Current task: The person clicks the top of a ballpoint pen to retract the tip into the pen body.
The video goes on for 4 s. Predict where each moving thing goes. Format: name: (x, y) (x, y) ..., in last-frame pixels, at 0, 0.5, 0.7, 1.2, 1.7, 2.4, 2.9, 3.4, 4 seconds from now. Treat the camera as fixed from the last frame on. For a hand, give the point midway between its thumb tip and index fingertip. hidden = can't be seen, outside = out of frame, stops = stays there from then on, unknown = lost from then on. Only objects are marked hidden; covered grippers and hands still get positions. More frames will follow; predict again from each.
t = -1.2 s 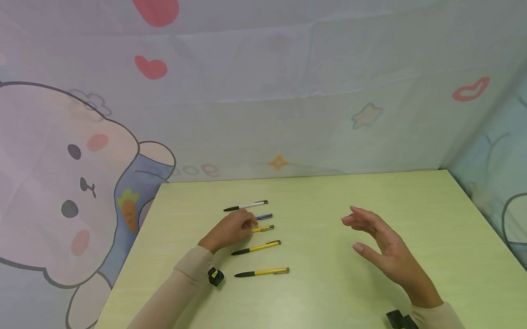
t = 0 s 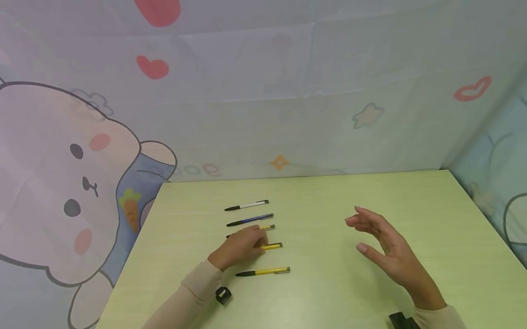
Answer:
yellow ballpoint pen with black grip: (263, 248) (260, 247) (259, 246) (260, 241) (263, 236) (265, 232) (269, 232) (274, 233) (281, 233)
left hand: (264, 243) (260, 243) (259, 242) (259, 237) (263, 233) (267, 227) (270, 225) (274, 226) (280, 225)
right hand: (351, 225) (351, 225) (351, 225) (352, 225) (351, 225) (350, 224) (349, 222) (343, 220) (327, 215)

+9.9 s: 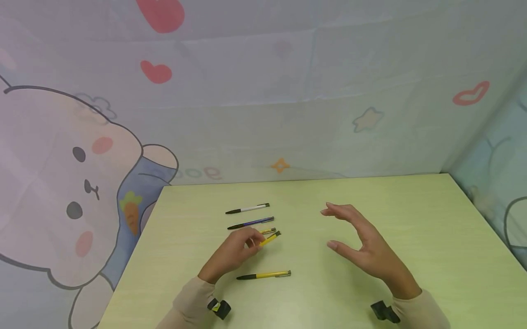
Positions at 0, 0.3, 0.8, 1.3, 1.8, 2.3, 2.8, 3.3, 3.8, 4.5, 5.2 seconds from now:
yellow ballpoint pen with black grip: (263, 275) (263, 275) (263, 275) (263, 275) (263, 275) (263, 275) (263, 275) (263, 275) (263, 275) (273, 272) (272, 264)
left hand: (261, 240) (260, 244) (260, 246) (258, 246) (256, 245) (263, 245) (269, 256) (269, 261) (269, 264) (270, 266) (270, 260)

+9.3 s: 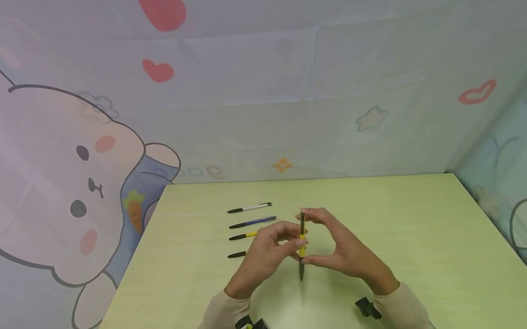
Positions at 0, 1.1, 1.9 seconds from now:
yellow ballpoint pen with black grip: hidden (299, 240) (287, 242)

